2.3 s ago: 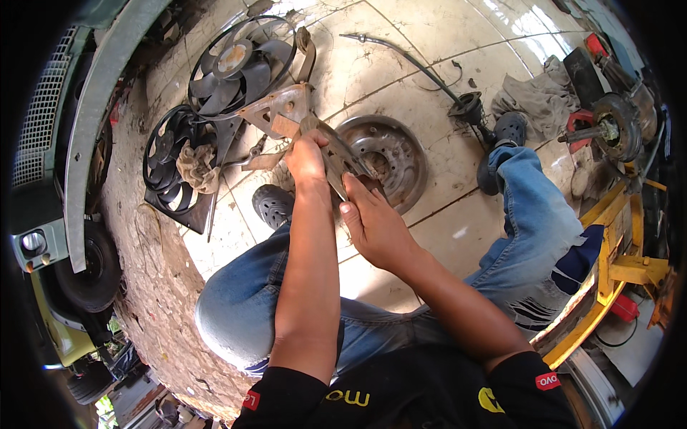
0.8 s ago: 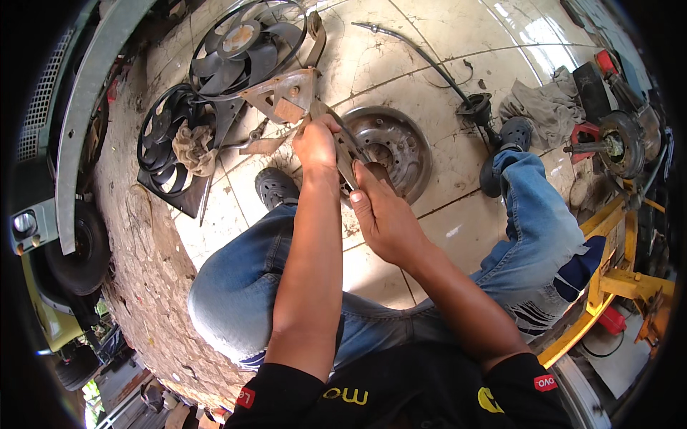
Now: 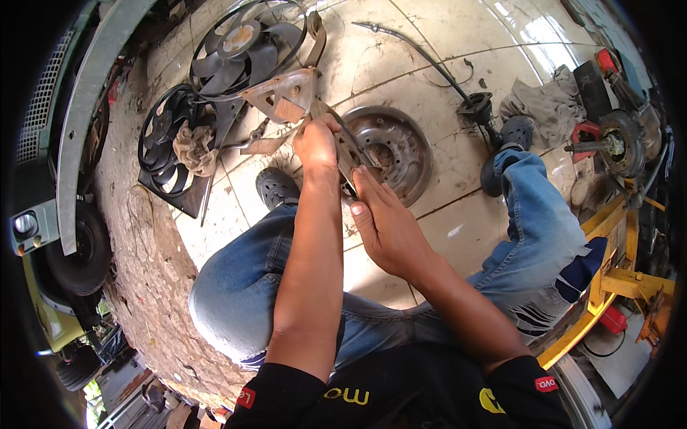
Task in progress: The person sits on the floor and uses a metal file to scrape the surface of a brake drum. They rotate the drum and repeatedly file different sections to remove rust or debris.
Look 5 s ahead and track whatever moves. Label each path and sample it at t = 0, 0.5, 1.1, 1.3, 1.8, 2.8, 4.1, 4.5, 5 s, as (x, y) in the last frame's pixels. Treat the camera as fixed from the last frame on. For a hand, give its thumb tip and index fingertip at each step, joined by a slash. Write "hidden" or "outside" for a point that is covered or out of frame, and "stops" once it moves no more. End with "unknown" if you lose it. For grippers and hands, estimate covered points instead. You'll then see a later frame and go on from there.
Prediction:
brown sandpaper piece: (372, 175) (380, 174) (377, 187) (377, 188) (375, 192) (374, 187) hidden hidden hidden
left hand: (333, 122)/(334, 125) (333, 122)/(335, 124) (331, 125)/(333, 124) (323, 127)/(326, 127) (318, 129)/(324, 127) (323, 128)/(326, 127) (332, 124)/(336, 124) stops
right hand: (357, 204)/(361, 171) (356, 201)/(361, 169) (359, 223)/(365, 185) (355, 221)/(363, 185) (359, 221)/(364, 190) (356, 217)/(362, 184) (360, 203)/(366, 174) (353, 206)/(360, 175) (358, 197)/(362, 169)

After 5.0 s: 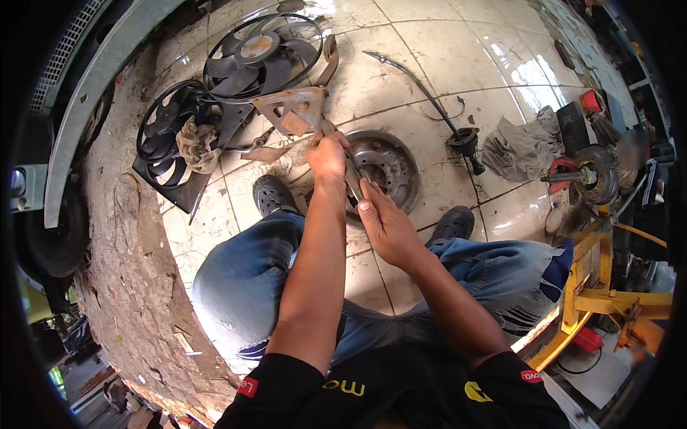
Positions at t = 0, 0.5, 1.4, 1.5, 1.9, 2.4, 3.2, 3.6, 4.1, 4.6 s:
brown sandpaper piece: hidden hidden (379, 196) (383, 196) (383, 197) (383, 197) (381, 197) (384, 194) (377, 192) (372, 181)
right hand: (364, 203)/(365, 182) (363, 206)/(363, 183) (360, 218)/(366, 190) (361, 217)/(367, 190) (362, 218)/(368, 191) (361, 221)/(367, 190) (357, 224)/(370, 188) (357, 224)/(371, 186) (358, 223)/(370, 186) (365, 215)/(374, 184)

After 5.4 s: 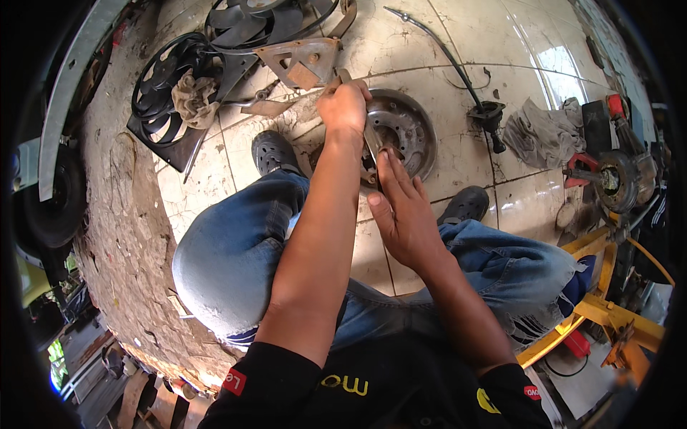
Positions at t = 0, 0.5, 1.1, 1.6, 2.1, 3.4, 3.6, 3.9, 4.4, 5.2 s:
right hand: (369, 193)/(383, 150) (371, 187)/(382, 148) (372, 181)/(384, 145) (376, 191)/(390, 156) (375, 188)/(388, 153) (376, 188)/(389, 151) (375, 190)/(389, 152) (377, 187)/(390, 151) (380, 178)/(393, 146) (380, 191)/(388, 155)

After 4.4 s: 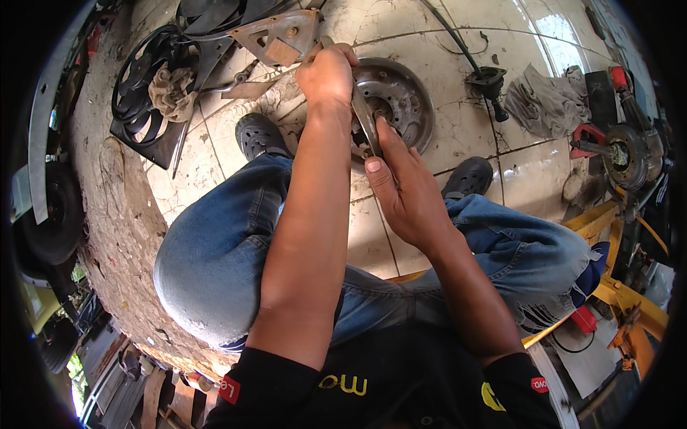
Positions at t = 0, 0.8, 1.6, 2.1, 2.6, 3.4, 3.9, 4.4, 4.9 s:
rusty round brake backing plate: (361, 109) (360, 105) (351, 110) (357, 110) (349, 107) (341, 114) (357, 114) (349, 118) (351, 103)
brown sandpaper piece: (383, 121) hidden hidden hidden hidden (375, 123) (393, 121) (380, 143) (380, 129)
left hand: (349, 57)/(351, 59) (347, 67)/(345, 67) (340, 66)/(344, 66) (339, 69)/(340, 67) (335, 64)/(323, 54) (328, 59)/(309, 38) (341, 57)/(333, 41) (330, 72)/(312, 54) (342, 65)/(340, 57)
right hand: (369, 158)/(383, 120) (371, 172)/(379, 130) (366, 171)/(378, 131) (364, 174)/(382, 134) (353, 175)/(375, 131) (361, 170)/(377, 119) (380, 179)/(389, 125) (367, 197)/(378, 137) (366, 194)/(378, 128)

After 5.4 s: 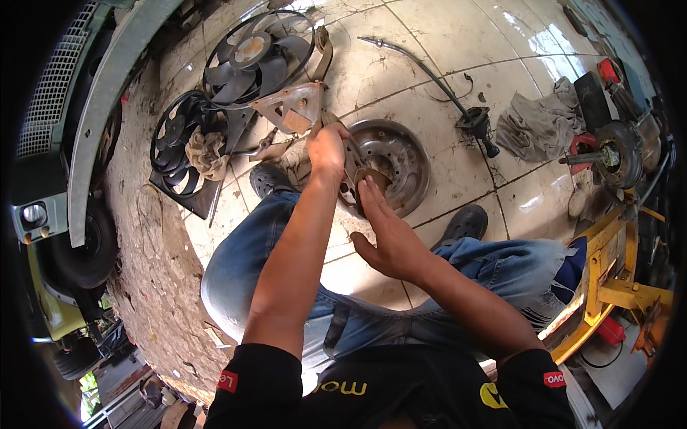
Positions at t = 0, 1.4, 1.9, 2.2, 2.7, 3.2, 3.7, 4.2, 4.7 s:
rusty round brake backing plate: (352, 166) (365, 174) (348, 169) (346, 174) stops
brown sandpaper piece: (371, 180) (367, 188) (365, 193) (360, 209) (365, 220) (366, 218) (362, 216) (354, 212) (361, 213)
left hand: (341, 131)/(341, 131) (346, 133)/(323, 119) (335, 133)/(338, 132) (314, 135)/(321, 135) (307, 136)/(316, 132) (311, 137)/(320, 133) (311, 136)/(318, 132) (314, 135)/(323, 132) (319, 132)/(330, 130)
right hand: (361, 230)/(370, 179) (362, 243)/(374, 191) (350, 252)/(370, 202) (341, 266)/(354, 214) (347, 268)/(357, 222) (350, 262)/(355, 218) (347, 262)/(352, 216) (345, 263)/(347, 215) (366, 234)/(357, 217)

